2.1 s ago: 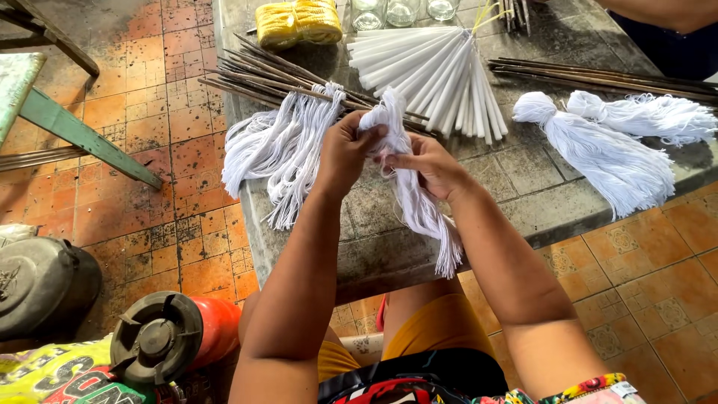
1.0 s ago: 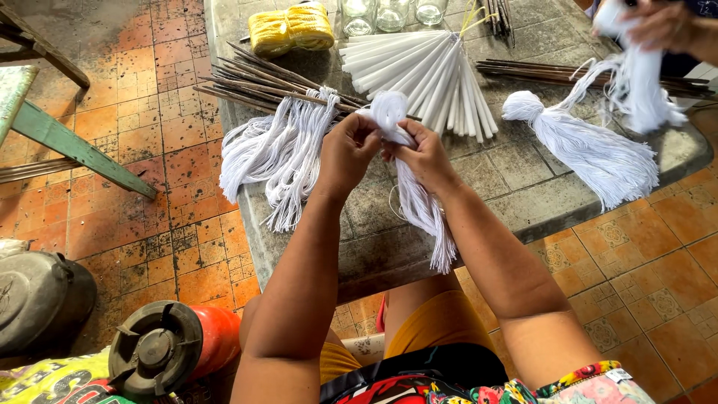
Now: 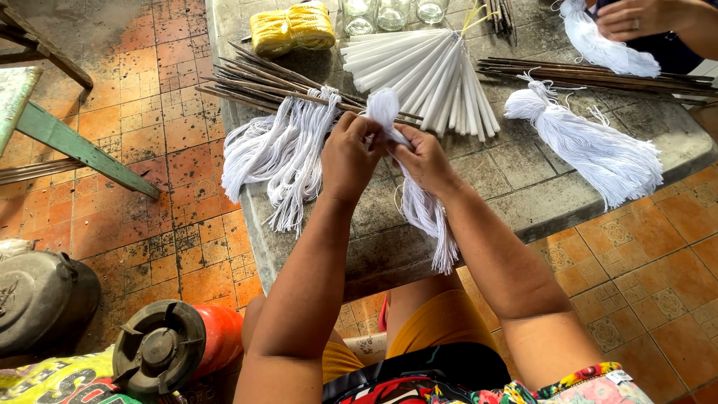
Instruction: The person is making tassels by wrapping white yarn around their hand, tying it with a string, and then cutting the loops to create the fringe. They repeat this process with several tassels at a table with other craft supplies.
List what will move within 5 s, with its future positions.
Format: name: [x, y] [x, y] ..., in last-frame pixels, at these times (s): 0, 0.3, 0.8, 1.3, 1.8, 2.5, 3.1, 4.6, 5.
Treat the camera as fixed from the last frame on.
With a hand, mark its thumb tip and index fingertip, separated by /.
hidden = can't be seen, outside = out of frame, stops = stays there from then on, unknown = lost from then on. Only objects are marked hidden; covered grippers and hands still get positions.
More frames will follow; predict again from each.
white yarn bundle: [413, 182] [413, 187] [409, 191] [419, 177] [416, 180] [432, 157] [412, 172] stops
left hand: [382, 137]/[377, 134] [360, 129]/[355, 127] [362, 129]/[356, 128] [360, 115]/[352, 108] [382, 125]/[382, 125] [346, 122]/[351, 126] [343, 117]/[346, 117] [386, 132]/[383, 136] [382, 130]/[379, 136]
right hand: [387, 147]/[381, 133] [377, 155]/[373, 135] [371, 157]/[380, 153] [412, 125]/[400, 140] [399, 136]/[389, 153] [448, 103]/[440, 105] [386, 148]/[396, 138] [392, 136]/[404, 132] [390, 138]/[403, 134]

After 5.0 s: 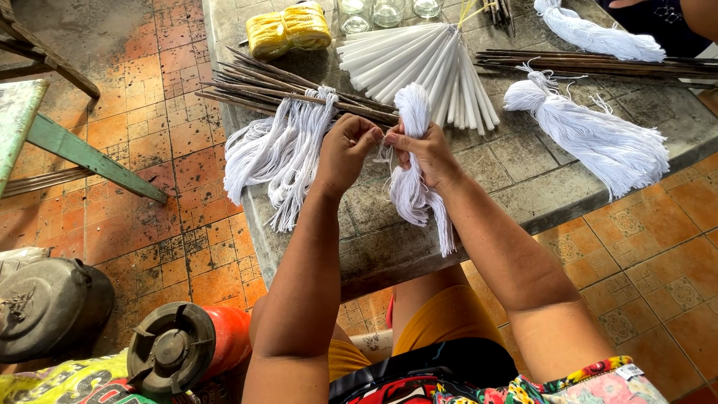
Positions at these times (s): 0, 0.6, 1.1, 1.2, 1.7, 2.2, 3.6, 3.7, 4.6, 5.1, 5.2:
white yarn bundle: [415, 166] [414, 167] [414, 168] [414, 167] [416, 167] [413, 170] [418, 163] [420, 162] [438, 154] [435, 158] [431, 154]
left hand: [382, 130]/[379, 136] [379, 127]/[376, 135] [368, 120]/[369, 126] [367, 120]/[369, 125] [378, 125]/[379, 133] [384, 131]/[385, 139] [371, 124]/[372, 125] [352, 116]/[355, 120] [255, 100]/[273, 112] [290, 111]/[281, 106] [340, 121]/[343, 119]
right hand: [390, 138]/[403, 134] [390, 138]/[401, 135] [386, 145]/[398, 137] [386, 145]/[398, 137] [389, 135]/[401, 131] [387, 142]/[397, 135] [399, 135]/[412, 125] [408, 132]/[418, 121] [448, 99]/[454, 103] [441, 99]/[450, 106] [428, 99]/[441, 107]

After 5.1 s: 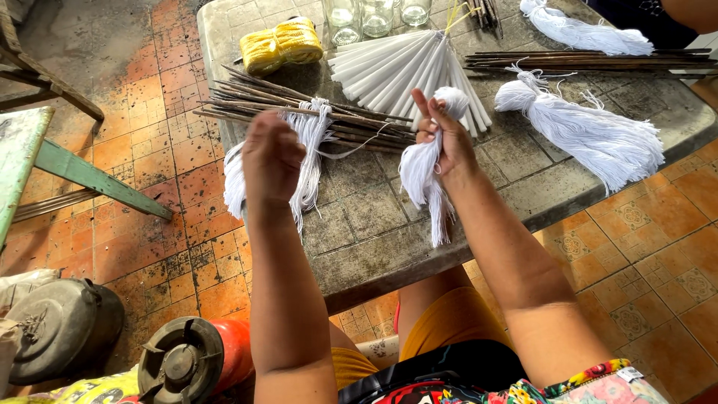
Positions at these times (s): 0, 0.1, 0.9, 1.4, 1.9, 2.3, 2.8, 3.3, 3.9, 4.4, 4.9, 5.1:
white yarn bundle: [429, 160] [424, 157] [409, 159] [396, 155] [397, 155] [389, 164] [389, 164] [425, 139] [396, 199] [411, 201] [399, 224] [400, 219]
left hand: [283, 123]/[273, 119] [332, 130]/[335, 128] [338, 150]/[345, 156] [269, 227]/[266, 231] [331, 203]/[324, 209] [276, 244]/[274, 247] [294, 247]/[277, 235] [275, 242]/[271, 241] [355, 201]/[349, 176] [366, 256]/[366, 254] [379, 251]/[383, 248] [379, 246]/[380, 242]
right hand: [431, 103]/[440, 109] [417, 104]/[431, 110] [404, 114]/[414, 114] [387, 114]/[392, 111] [387, 112]/[393, 109] [368, 138]/[374, 131] [365, 140]/[370, 135] [396, 115]/[413, 109] [365, 176]/[374, 167] [385, 211]/[389, 199] [386, 239]/[387, 231] [388, 234]/[380, 228]

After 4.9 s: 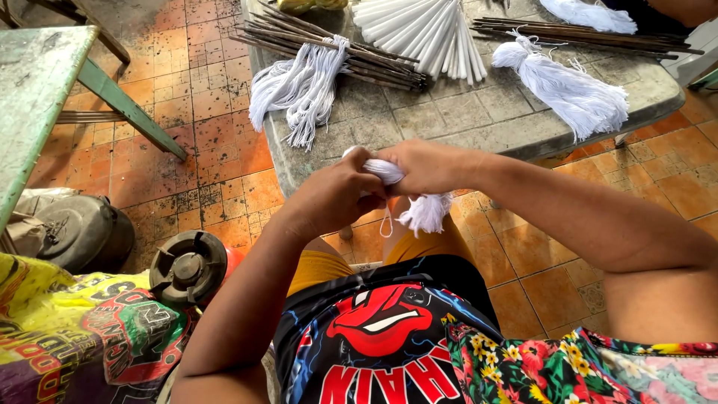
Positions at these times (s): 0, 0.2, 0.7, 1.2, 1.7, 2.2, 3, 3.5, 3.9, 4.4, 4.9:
white yarn bundle: [401, 182] [402, 178] [412, 163] [414, 170] [412, 156] [365, 196] [374, 190] [397, 144] [410, 142] [407, 166] [398, 171]
left hand: [378, 206]/[383, 204] [378, 202]/[380, 199] [370, 187]/[373, 188] [373, 169]/[375, 171] [343, 166]/[348, 169] [371, 135]/[377, 142] [345, 132]/[350, 135] [388, 179]/[393, 177] [378, 182]/[376, 178] [376, 161]/[374, 153] [364, 155]/[357, 162]
right hand: [386, 196]/[389, 188] [389, 191]/[382, 185] [386, 149]/[391, 156] [388, 160]/[393, 160] [415, 152]/[418, 154] [386, 187]/[379, 188] [387, 175]/[366, 164] [385, 134]/[390, 121] [399, 132]/[405, 126] [381, 136]/[385, 141] [372, 147]/[377, 148]

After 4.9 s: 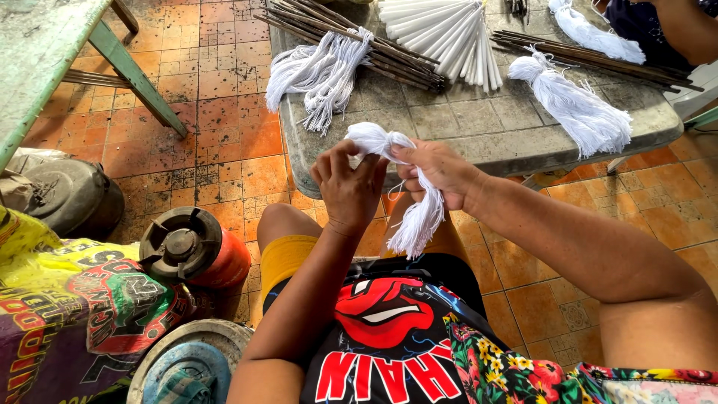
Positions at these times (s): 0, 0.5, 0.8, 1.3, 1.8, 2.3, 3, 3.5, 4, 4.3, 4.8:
white yarn bundle: [415, 177] [421, 211] [425, 217] [414, 188] [409, 167] [409, 168] [407, 162] [403, 169] [401, 168] [386, 183] [387, 203]
left hand: [383, 157]/[374, 164] [381, 176]/[395, 162] [391, 197]/[403, 185] [395, 161]/[391, 157] [381, 166]/[387, 149] [375, 163]/[394, 153] [363, 148]/[362, 143] [388, 172]/[390, 163] [373, 155]/[373, 151] [360, 138]/[359, 137] [377, 153]/[376, 151]
right hand: [391, 150]/[396, 152] [402, 199]/[397, 203] [407, 207]/[405, 210] [397, 144]/[392, 156] [395, 133]/[386, 146] [394, 133]/[383, 150] [398, 136]/[392, 140] [393, 138]/[381, 124] [391, 142]/[389, 125] [373, 161]/[382, 139] [370, 163]/[373, 157]

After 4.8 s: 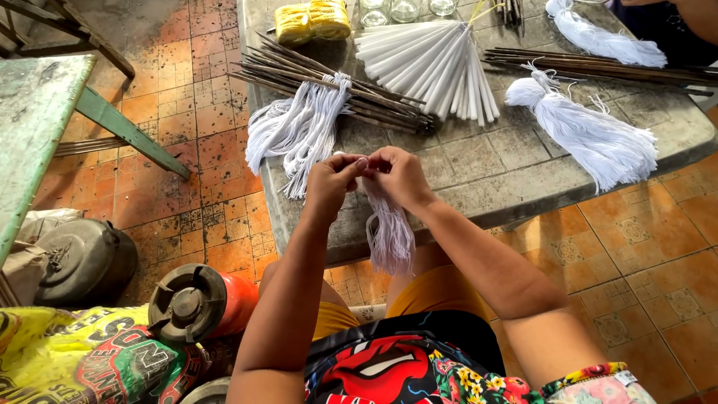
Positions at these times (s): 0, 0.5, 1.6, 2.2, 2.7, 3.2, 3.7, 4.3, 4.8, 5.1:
left hand: [365, 162]/[365, 159] [357, 140]/[367, 133] [371, 173]/[374, 170] [350, 170]/[354, 167] [360, 169]/[365, 165] [363, 169]/[354, 166] [359, 166]/[360, 168] [366, 173]/[367, 173] [351, 181]/[351, 180] [355, 183]/[352, 188]
right hand: [361, 172]/[364, 166] [366, 173]/[367, 166] [370, 154]/[371, 165] [365, 176]/[362, 172] [366, 171]/[363, 169] [368, 175]/[370, 170] [374, 163]/[374, 159] [370, 174]/[372, 171] [387, 166]/[388, 168] [382, 158]/[383, 161]

